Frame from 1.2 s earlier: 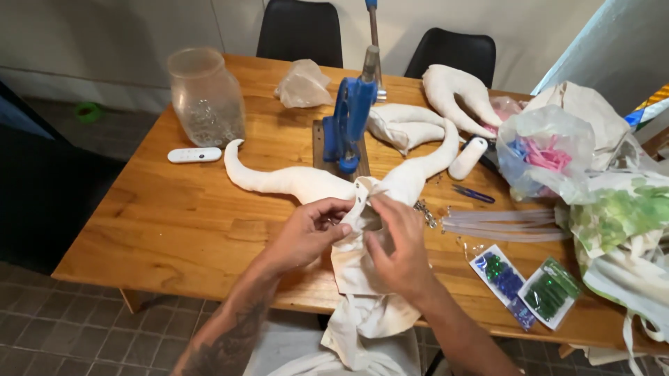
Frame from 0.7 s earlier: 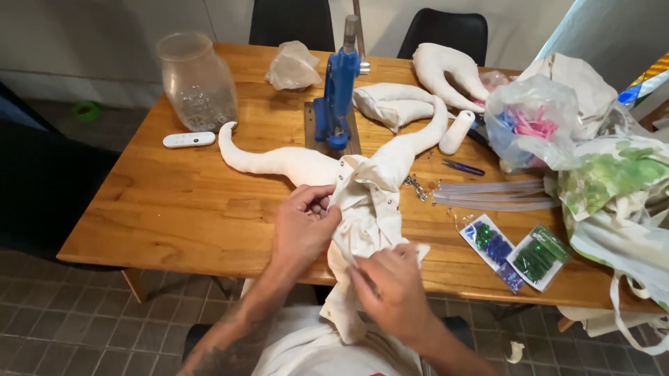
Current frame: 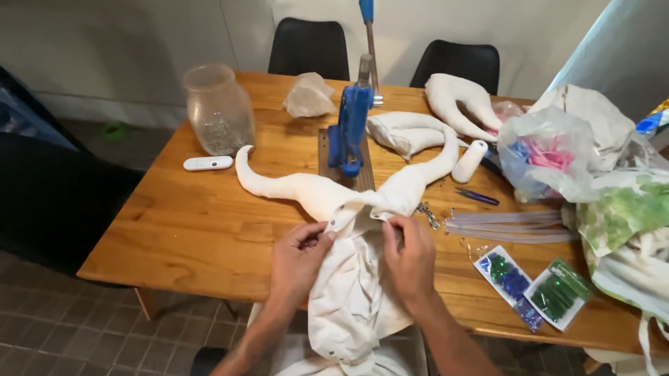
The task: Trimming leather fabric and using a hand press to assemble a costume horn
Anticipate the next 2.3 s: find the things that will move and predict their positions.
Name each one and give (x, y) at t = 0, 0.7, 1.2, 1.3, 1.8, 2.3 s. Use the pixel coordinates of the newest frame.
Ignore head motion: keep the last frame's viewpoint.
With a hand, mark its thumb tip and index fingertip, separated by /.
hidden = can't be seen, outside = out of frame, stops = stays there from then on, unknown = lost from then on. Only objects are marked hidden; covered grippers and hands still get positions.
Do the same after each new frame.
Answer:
white fabric hood with two stuffed horns: (355, 232) (349, 233) (349, 239) (349, 240) (351, 238) (356, 251)
left hand: (332, 233)/(330, 226) (353, 261)/(350, 249) (352, 264)/(348, 256) (352, 264)/(350, 258) (351, 260)/(350, 250) (367, 245)/(372, 239)
right hand: (385, 224)/(388, 225) (359, 262)/(363, 254) (359, 273)/(357, 264) (360, 273)/(357, 263) (364, 271)/(368, 264) (374, 273)/(377, 263)

